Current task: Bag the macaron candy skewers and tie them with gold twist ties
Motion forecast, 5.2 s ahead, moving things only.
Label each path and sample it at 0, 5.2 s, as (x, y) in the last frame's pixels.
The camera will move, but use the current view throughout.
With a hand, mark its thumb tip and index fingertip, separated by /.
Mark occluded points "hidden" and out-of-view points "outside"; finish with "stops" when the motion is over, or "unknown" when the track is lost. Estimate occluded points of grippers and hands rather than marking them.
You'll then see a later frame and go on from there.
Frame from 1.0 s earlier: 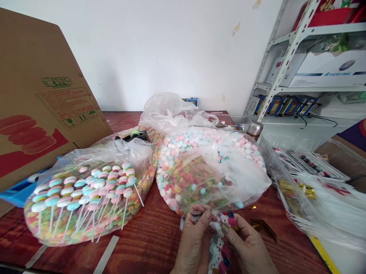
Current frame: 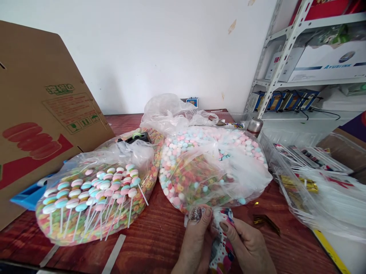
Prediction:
printed clear candy wrapper: (213, 218) (226, 214)
left hand: (209, 209)/(207, 214) (220, 201)/(218, 201)

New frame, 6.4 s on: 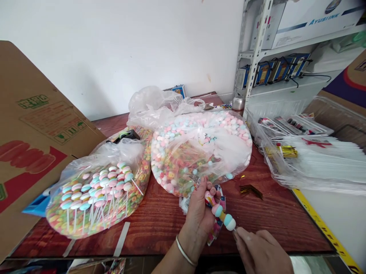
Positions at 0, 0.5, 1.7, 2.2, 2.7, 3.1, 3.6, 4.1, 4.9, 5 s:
printed clear candy wrapper: (208, 196) (211, 196) (202, 182) (210, 197) (211, 198) (215, 185) (214, 188) (211, 189) (195, 181) (197, 183)
macaron candy skewer: (218, 211) (219, 205) (211, 192) (213, 201) (210, 197) (214, 184) (212, 186) (211, 190) (196, 183) (198, 184)
left hand: (205, 178)/(208, 180) (207, 178)/(211, 179) (208, 181)/(216, 180) (203, 179)/(214, 184) (205, 179)/(207, 175) (223, 196)/(228, 193) (226, 204)/(231, 202) (219, 206)/(225, 205) (199, 192)/(202, 193) (200, 193)/(202, 196)
right hand: (238, 240)/(234, 233) (236, 235)/(230, 228) (228, 215)/(224, 222) (229, 222)/(225, 219) (229, 221)/(224, 224) (229, 209)/(221, 201) (229, 209)/(223, 205) (224, 211)/(219, 220) (247, 176)/(241, 176) (245, 175)/(240, 177)

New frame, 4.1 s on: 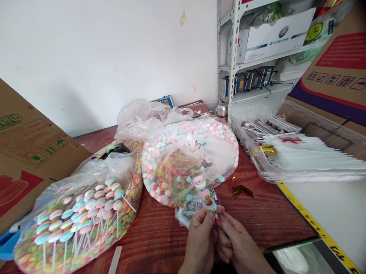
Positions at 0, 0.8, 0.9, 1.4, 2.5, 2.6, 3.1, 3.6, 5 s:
printed clear candy wrapper: (205, 195) (190, 190) (192, 191) (211, 191) (218, 183) (219, 183) (212, 179) (216, 201) hidden
macaron candy skewer: (206, 196) (190, 191) (192, 192) (209, 192) (217, 184) (218, 184) (212, 181) (216, 201) hidden
gold twist tie: hidden hidden hidden (233, 187) (211, 196) (212, 196) (209, 196) hidden hidden
left hand: (214, 211)/(220, 209) (194, 200)/(198, 201) (196, 202)/(198, 204) (197, 198)/(204, 199) (211, 195)/(213, 194) (211, 197)/(214, 193) (208, 195)/(215, 196) unknown
right hand: (220, 216)/(216, 227) (238, 178)/(233, 179) (236, 177)/(232, 180) (236, 185)/(235, 190) (215, 197)/(214, 202) (215, 197)/(214, 202) (211, 200)/(210, 200) (217, 202)/(216, 208) (214, 227)/(211, 218)

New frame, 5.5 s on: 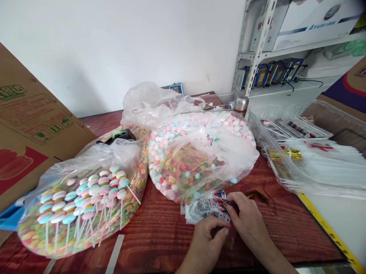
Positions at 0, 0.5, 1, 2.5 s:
printed clear candy wrapper: (213, 209) (227, 203) (219, 205) (166, 221)
left hand: (230, 231)/(235, 232) (220, 200)/(222, 195) (211, 193)/(213, 206) (145, 213)/(151, 207)
right hand: (228, 203)/(226, 204) (240, 201)/(236, 194) (253, 207)/(243, 221) unknown

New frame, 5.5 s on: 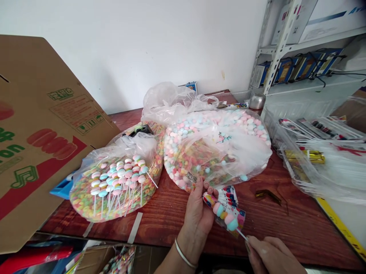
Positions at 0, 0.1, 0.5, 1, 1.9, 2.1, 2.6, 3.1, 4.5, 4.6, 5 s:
printed clear candy wrapper: (210, 199) (211, 199) (213, 200) (214, 200) (216, 187) (213, 194) (211, 189) (209, 188) (230, 194) (222, 186) (230, 188)
macaron candy skewer: hidden hidden (219, 208) (221, 208) (217, 188) (214, 196) (210, 188) (209, 188) (230, 196) (223, 188) (228, 189)
left hand: (201, 178)/(203, 180) (202, 179)/(205, 180) (202, 178)/(206, 180) (205, 180)/(209, 182) (212, 183)/(218, 180) (205, 174)/(208, 173) (217, 183)/(222, 186) (227, 195)/(237, 195) (235, 213)/(231, 216) (230, 203)/(229, 203) (225, 197)/(226, 196)

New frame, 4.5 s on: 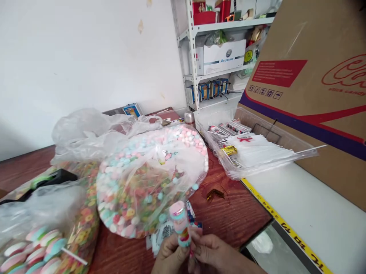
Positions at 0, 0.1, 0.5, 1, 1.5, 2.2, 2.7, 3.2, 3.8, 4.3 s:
printed clear candy wrapper: (181, 223) (173, 217) (183, 213) (195, 207) (194, 203) (192, 200) (192, 269) outside outside hidden
macaron candy skewer: (181, 225) (174, 219) (182, 215) (194, 209) (194, 205) (191, 203) (192, 264) outside outside hidden
gold twist tie: hidden hidden (227, 199) (187, 217) (190, 225) (189, 224) (191, 228) hidden hidden hidden
left hand: (186, 245)/(186, 250) (182, 234)/(183, 234) (179, 227)/(182, 224) (179, 230)/(184, 219) (188, 223)/(191, 225) (186, 227)/(192, 214) (176, 255)/(193, 270) (174, 253)/(190, 253) outside unknown
right hand: (193, 247)/(193, 263) (210, 222)/(211, 229) (230, 200)/(231, 206) (192, 232)/(194, 243) (192, 225)/(194, 229) (192, 225)/(192, 231) (200, 237)/(194, 241) (191, 263)/outside outside (198, 230)/(192, 231)

